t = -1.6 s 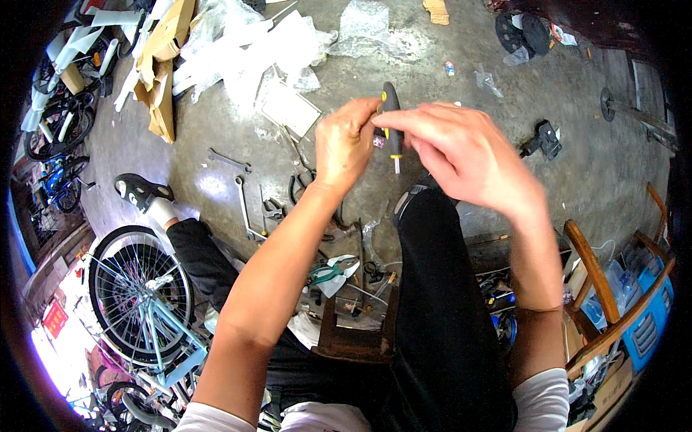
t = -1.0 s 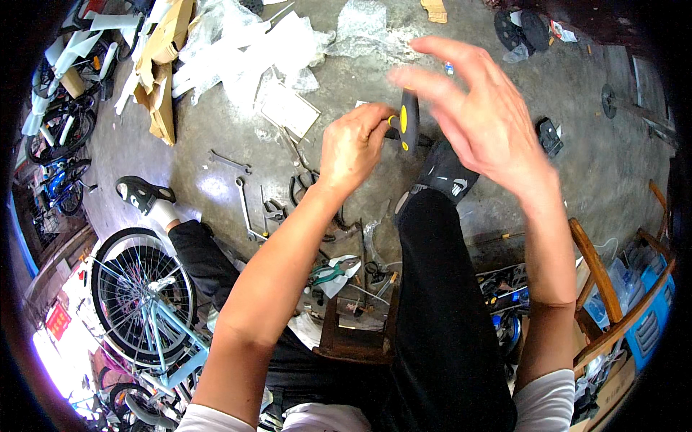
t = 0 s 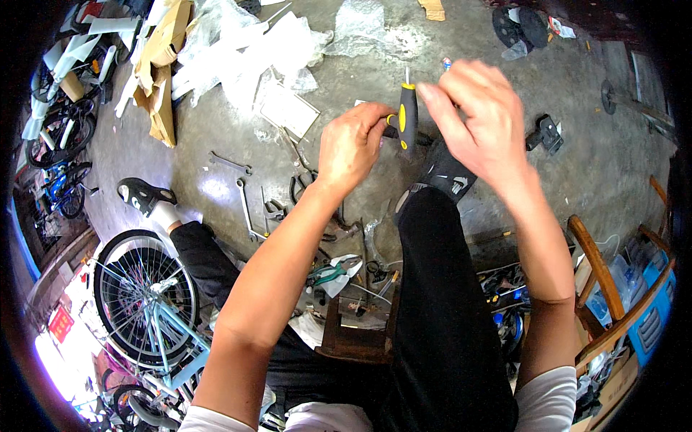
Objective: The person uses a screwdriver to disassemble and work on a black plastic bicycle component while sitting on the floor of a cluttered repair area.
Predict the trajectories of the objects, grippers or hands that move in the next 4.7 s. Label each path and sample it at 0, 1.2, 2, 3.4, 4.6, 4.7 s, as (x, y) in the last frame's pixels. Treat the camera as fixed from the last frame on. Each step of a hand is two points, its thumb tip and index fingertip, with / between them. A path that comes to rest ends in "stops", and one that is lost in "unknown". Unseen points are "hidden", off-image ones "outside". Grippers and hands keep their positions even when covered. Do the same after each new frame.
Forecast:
black and yellow T-handle screwdriver: (403, 118) (400, 120) (404, 118) (386, 108) (409, 129) (412, 130)
right hand: (423, 110)/(437, 105) (422, 122)/(422, 84) (404, 104)/(439, 122) (380, 120)/(391, 89) (394, 189)/(402, 177) (399, 189)/(409, 180)

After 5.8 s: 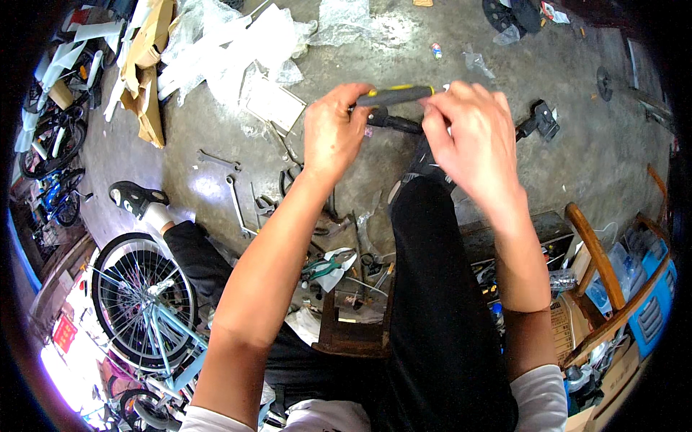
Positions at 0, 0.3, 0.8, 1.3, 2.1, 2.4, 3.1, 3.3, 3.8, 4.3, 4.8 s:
black and yellow T-handle screwdriver: (389, 98) (394, 100) (378, 85) (394, 114) (411, 121) (401, 117) (398, 90) (400, 114) (401, 113) (402, 113) (393, 135)
left hand: (366, 104)/(368, 91) (366, 104)/(369, 91) (374, 111)/(376, 99) (371, 109)/(376, 98) (382, 124)/(385, 111) (379, 113)/(378, 103) (374, 111)/(376, 101) (375, 112)/(376, 103) (376, 117)/(377, 108) (373, 114)/(374, 103) (384, 131)/(388, 121)
right hand: (432, 111)/(434, 109) (424, 81)/(442, 120) (386, 84)/(393, 79) (431, 167)/(430, 152) (422, 84)/(426, 76) (392, 166)/(403, 161) (387, 132)/(376, 98) (400, 95)/(409, 63) (363, 122)/(362, 100) (434, 109)/(437, 92) (398, 174)/(378, 150)

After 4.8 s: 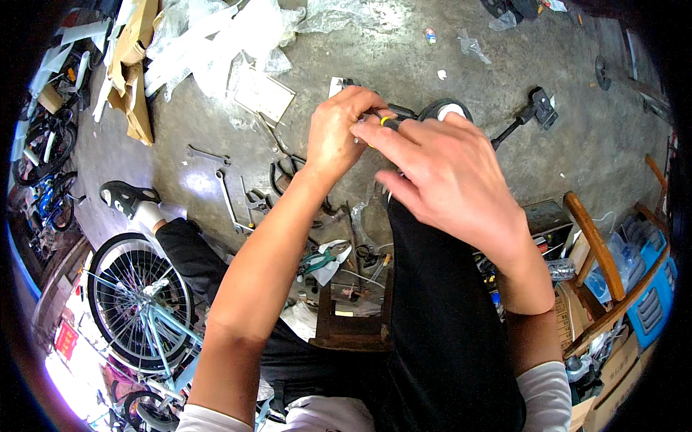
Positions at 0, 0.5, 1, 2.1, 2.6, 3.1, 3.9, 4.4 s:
black and yellow T-handle screwdriver: (387, 122) (381, 99) (404, 108) (377, 107) (364, 93) (361, 91) (380, 113) (385, 130)
left hand: (378, 119)/(381, 108) (366, 100)/(372, 89) (365, 101)/(372, 87) (352, 95)/(364, 80) (346, 91)/(356, 81) (349, 87)/(355, 74) (359, 93)/(355, 85) (363, 112)/(370, 102)
right hand: (394, 163)/(372, 137) (387, 153)/(371, 146) (453, 73)/(441, 61) (370, 82)/(366, 79) (373, 100)/(366, 83) (371, 91)/(367, 84) (347, 96)/(346, 80) (340, 98)/(342, 82)

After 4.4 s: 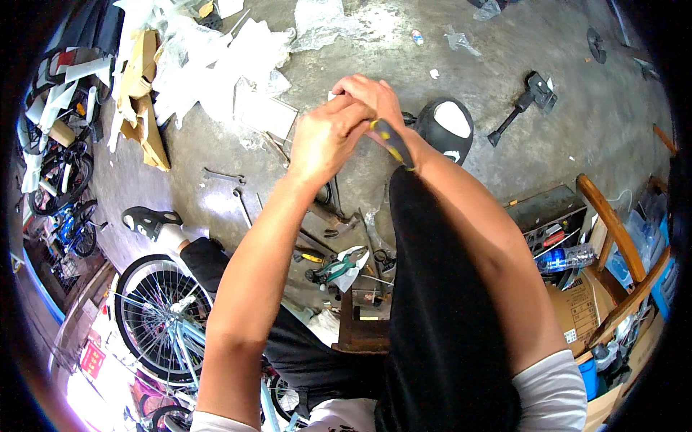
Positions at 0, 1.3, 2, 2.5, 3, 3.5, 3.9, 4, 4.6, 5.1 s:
black and yellow T-handle screwdriver: (385, 136) (252, 140) (244, 139) (243, 140) (247, 135) (247, 133) (244, 133) (243, 131) (250, 136) (257, 138)
left hand: (360, 122)/(365, 111) (257, 135)/(266, 128) (248, 134)/(256, 128) (247, 137)/(256, 130) (247, 126)/(258, 121) (248, 127)/(256, 122) (251, 127)/(255, 123) (252, 125)/(256, 124) (257, 126)/(263, 125) (262, 131)/(269, 129)
right hand: (339, 110)/(339, 95) (337, 131)/(331, 120) (333, 129)/(329, 114) (337, 134)/(334, 120) (340, 130)/(333, 117) (345, 126)/(337, 113) (345, 127)/(339, 114) (348, 125)/(340, 113) (352, 123)/(346, 114) (353, 121)/(346, 111)

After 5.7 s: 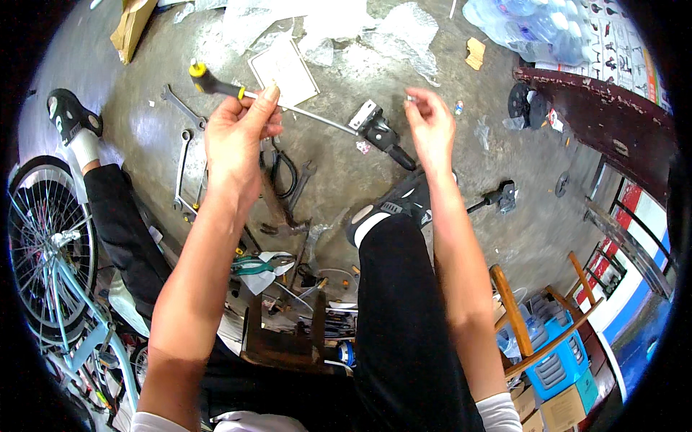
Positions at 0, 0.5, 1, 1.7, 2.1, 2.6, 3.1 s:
black and yellow T-handle screwdriver: (251, 95) (271, 99) (419, 204) (414, 192) (414, 190) (419, 189) (415, 192)
left hand: (271, 90)/(269, 100) (305, 128)/(297, 129) (401, 200)/(410, 191) (395, 185)/(405, 177) (393, 182)/(402, 172) stops
right hand: (406, 106)/(408, 96) (407, 94)/(410, 83) (438, 220)/(428, 188) (416, 200)/(415, 182) (415, 205)/(425, 176) (425, 215)/(444, 189) (407, 218)/(428, 185)

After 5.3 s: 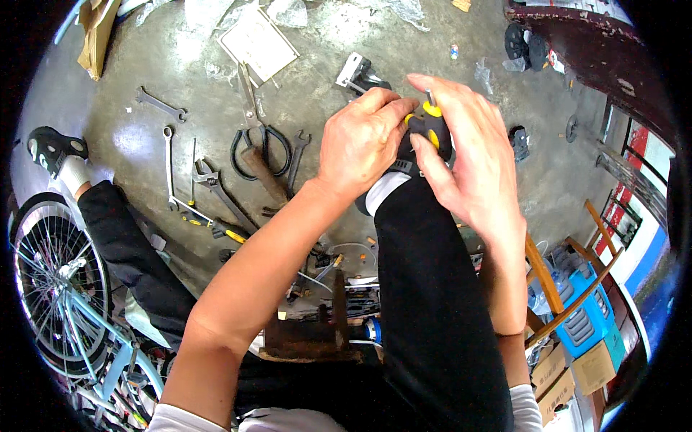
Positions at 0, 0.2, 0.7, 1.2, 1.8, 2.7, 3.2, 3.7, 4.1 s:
black and yellow T-handle screwdriver: (418, 124) (419, 129) (410, 133) (423, 141) (404, 145) (415, 140) (412, 142) (405, 126) (405, 140)
left hand: (401, 125)/(413, 104) (399, 129)/(411, 111) (399, 138)/(410, 116) (399, 134)/(414, 112) (396, 136)/(399, 122) (391, 128)/(401, 112) (397, 126)/(397, 110) (389, 116)/(400, 95) (382, 123)/(393, 99)
right hand: (428, 141)/(420, 85) (429, 155)/(431, 96) (415, 178)/(382, 167) (442, 155)/(431, 128) (428, 176)/(392, 124) (414, 160)/(431, 109) (428, 172)/(436, 93) (410, 126)/(424, 110) (404, 173)/(412, 103)

